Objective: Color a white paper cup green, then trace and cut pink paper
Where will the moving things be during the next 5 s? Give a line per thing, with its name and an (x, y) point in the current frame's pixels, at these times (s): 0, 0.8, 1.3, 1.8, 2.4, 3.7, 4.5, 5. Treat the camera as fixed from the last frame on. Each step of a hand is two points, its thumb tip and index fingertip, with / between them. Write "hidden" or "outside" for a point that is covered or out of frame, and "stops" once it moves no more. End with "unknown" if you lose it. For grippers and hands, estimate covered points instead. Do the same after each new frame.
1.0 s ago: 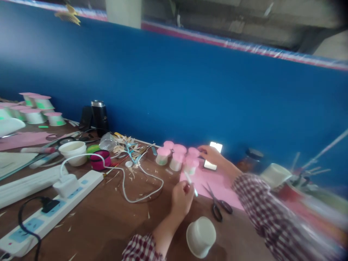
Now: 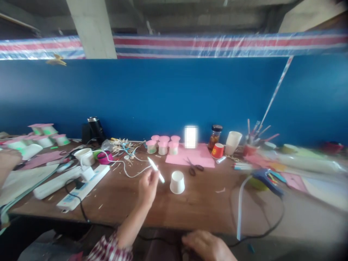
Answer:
white paper cup: (177, 182) (177, 182) (178, 180) (180, 176) (182, 157) (181, 162) stops
white marker with green tip: (156, 170) (223, 249) (235, 231) (217, 200) (210, 156) (211, 160) (199, 163) (201, 162)
left hand: (161, 173)/(160, 170) (195, 223)/(193, 214) (180, 186)/(172, 175) (182, 182)/(176, 171) (182, 159)/(182, 159) (176, 159)/(181, 163) (178, 159)/(182, 158) (177, 158)/(183, 158)
right hand: (191, 253)/(181, 235) outside outside/(228, 235) (220, 210)/(209, 194) (207, 153)/(207, 158) (201, 155)/(201, 156) (193, 162)/(192, 164) (194, 161)/(193, 162)

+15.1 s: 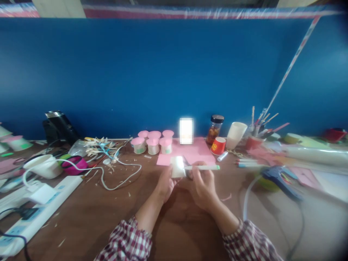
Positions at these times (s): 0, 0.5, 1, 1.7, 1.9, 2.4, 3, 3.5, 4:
right hand: (194, 166)/(191, 169) (189, 170)/(187, 169) stops

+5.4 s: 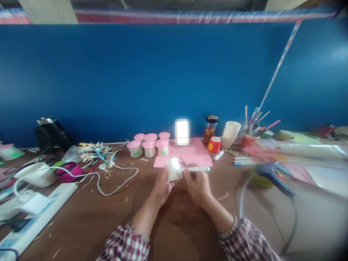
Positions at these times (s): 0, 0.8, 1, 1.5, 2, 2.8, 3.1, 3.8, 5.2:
white marker with green tip: (196, 169) (195, 169) (195, 169) (195, 169) (194, 169) (192, 170) (202, 164) (195, 169) (194, 170)
left hand: (169, 165)/(176, 162) (167, 165)/(175, 163) (167, 165)/(175, 164) (167, 165)/(175, 164) (166, 165)/(174, 164) (165, 164)/(174, 164) (163, 163)/(173, 163) (160, 164)/(170, 163) (167, 164)/(175, 165)
right hand: (186, 170)/(184, 170) (186, 169)/(184, 169) (186, 169)/(184, 170) (186, 170)/(184, 170) (186, 171)/(183, 172) (185, 174)/(183, 176) (193, 164)/(191, 165) (189, 168)/(186, 165) (186, 169)/(186, 166)

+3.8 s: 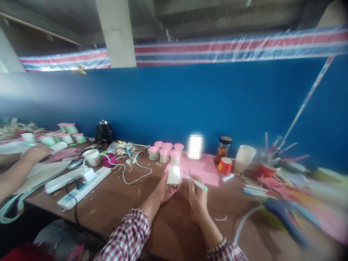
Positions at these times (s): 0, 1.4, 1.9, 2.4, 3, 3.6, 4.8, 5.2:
left hand: (169, 170)/(177, 172) (174, 172)/(182, 175) (176, 172)/(182, 175) stops

